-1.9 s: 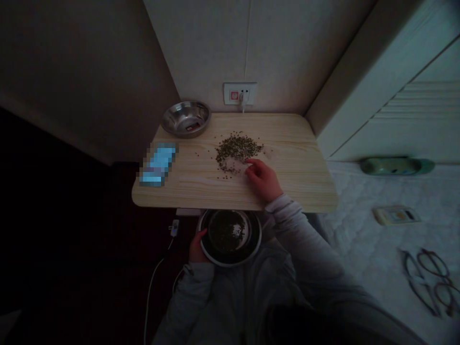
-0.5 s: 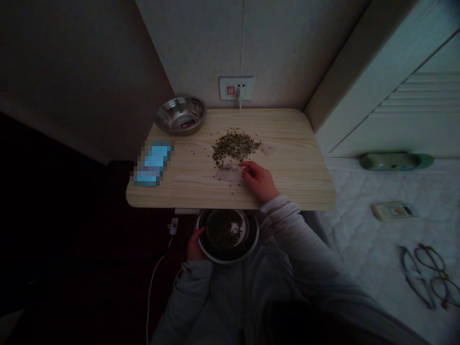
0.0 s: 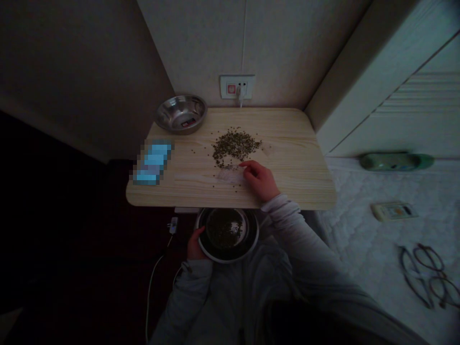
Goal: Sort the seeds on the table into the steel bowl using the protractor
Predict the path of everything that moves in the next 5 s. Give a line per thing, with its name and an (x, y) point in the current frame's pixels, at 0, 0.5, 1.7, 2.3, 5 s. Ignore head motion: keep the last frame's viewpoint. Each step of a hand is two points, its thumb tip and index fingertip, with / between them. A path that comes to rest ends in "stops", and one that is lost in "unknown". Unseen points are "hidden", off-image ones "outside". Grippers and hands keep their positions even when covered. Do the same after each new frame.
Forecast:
clear plastic protractor: (231, 175) (250, 173) (228, 179) (228, 176) (268, 169)
right hand: (246, 174)/(240, 167) (264, 177)/(257, 169) (243, 181)/(237, 174) (243, 180)/(239, 173) (278, 176)/(272, 172)

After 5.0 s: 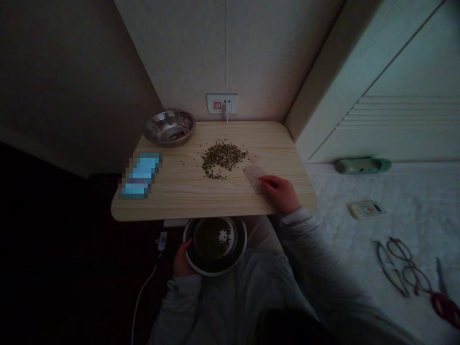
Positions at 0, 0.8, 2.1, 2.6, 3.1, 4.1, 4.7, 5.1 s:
clear plastic protractor: (254, 177) (263, 168) (241, 175) (230, 179) (221, 184) (250, 193) (234, 181) (213, 187)
steel bowl with green seeds: (215, 243) (215, 244) (230, 247) (231, 241) (228, 241) (235, 243) (224, 240) (214, 239)
left hand: (195, 240)/(195, 235) (196, 242)/(194, 239) (208, 241)/(207, 239) (209, 233)/(210, 231) (206, 234)/(207, 232) (213, 234)/(217, 230) (202, 235)/(203, 232) (193, 234)/(192, 231)
right hand: (265, 184)/(259, 180) (275, 174)/(271, 166) (254, 177)/(248, 170) (245, 180)/(238, 173) (236, 184)/(229, 176) (265, 196)/(261, 189) (247, 184)/(243, 177) (226, 187)/(220, 180)

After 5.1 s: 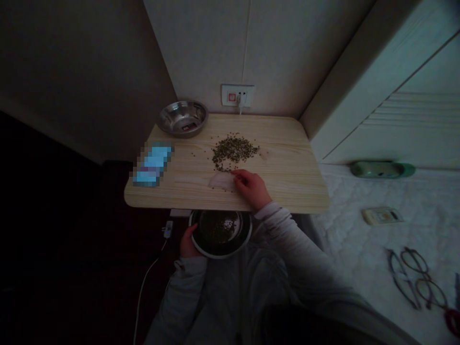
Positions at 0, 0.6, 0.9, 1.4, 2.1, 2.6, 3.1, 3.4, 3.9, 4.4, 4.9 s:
clear plastic protractor: (222, 180) (218, 201) (234, 183) (250, 164) (234, 174) (227, 181) (212, 205) (232, 188) (240, 179) (243, 181) (241, 186)
left hand: (200, 225)/(200, 221) (199, 225)/(202, 221) (201, 227)/(204, 223) (203, 229)/(204, 226) (197, 226)/(198, 222) (196, 226)/(198, 222) (190, 226)/(193, 221) (196, 227)/(198, 223) (201, 228)/(203, 226) (204, 229)/(207, 224) (204, 226)/(208, 220)
right hand: (236, 181)/(230, 174) (233, 199)/(225, 193) (249, 186)/(245, 178) (257, 168)/(255, 161) (247, 177)/(242, 171) (240, 184)/(236, 177) (228, 203)/(221, 197) (245, 191)/(240, 184) (255, 183)/(251, 176) (257, 184)/(252, 178) (256, 186)/(252, 181)

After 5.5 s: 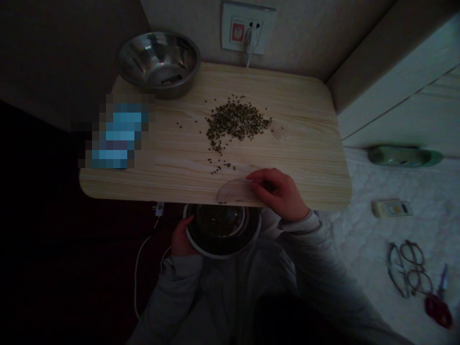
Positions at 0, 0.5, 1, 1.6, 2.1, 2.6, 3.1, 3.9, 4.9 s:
clear plastic protractor: (236, 191) (237, 162) (232, 167) (233, 172) (226, 177) (222, 184) (246, 176) (240, 185) (237, 177)
steel bowl with green seeds: (222, 226) (217, 226) (214, 224) (212, 224) (217, 225) stops
left hand: (194, 217)/(199, 211) (190, 216)/(194, 211) (185, 216)/(188, 211) (185, 217)/(185, 213) (190, 217)/(193, 212) (189, 217)/(193, 213) (190, 218)/(194, 213) stops
right hand: (255, 188)/(247, 181) (258, 166)/(253, 157) (254, 170)/(248, 162) (255, 172)/(248, 166) (247, 178)/(241, 169) (243, 183)/(235, 175) (267, 177)/(262, 170) (261, 184)/(255, 177) (259, 180)/(253, 171)

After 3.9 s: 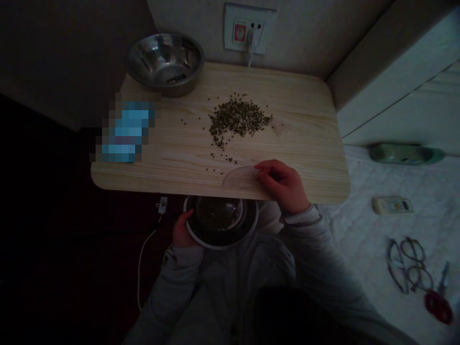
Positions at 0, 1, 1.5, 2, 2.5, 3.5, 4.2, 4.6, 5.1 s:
clear plastic protractor: (241, 178) (238, 171) (235, 175) (220, 184) (231, 171) (228, 168) (223, 165) (219, 171) (211, 188)
steel bowl with green seeds: (221, 218) (220, 218) (220, 218) (217, 218) (215, 218) (214, 218) (213, 218) stops
right hand: (261, 177)/(255, 171) (259, 173)/(253, 165) (256, 176)/(250, 168) (241, 181)/(233, 174) (250, 177)/(246, 168) (249, 173)/(244, 165) (243, 172)/(239, 162) (239, 176)/(234, 166) (233, 190)/(227, 181)

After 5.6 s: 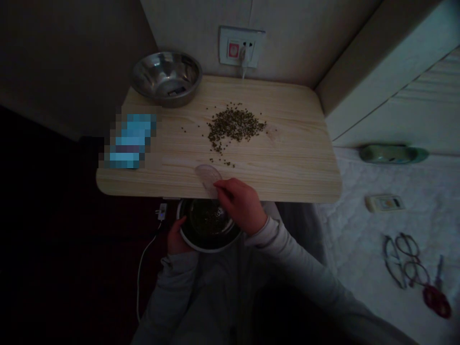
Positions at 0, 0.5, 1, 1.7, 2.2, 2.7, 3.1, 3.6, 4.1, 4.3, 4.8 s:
clear plastic protractor: (209, 178) (252, 178) (253, 167) (241, 173) (242, 172) (236, 177) (232, 179) (226, 188) (244, 174) (249, 171) (259, 152)
left hand: (187, 218)/(186, 216) (191, 216)/(192, 212) (190, 217)/(191, 213) (192, 216)/(196, 211) (191, 217)/(196, 211) (192, 218)/(195, 212) stops
right hand: (219, 192)/(212, 187) (264, 194)/(257, 188) (268, 177)/(267, 162) (258, 184)/(253, 170) (260, 182)/(255, 169) (255, 186)/(249, 173) (251, 187)/(244, 175) (245, 193)/(237, 182) (258, 185)/(252, 178) (263, 181)/(258, 175) (274, 159)/(268, 157)

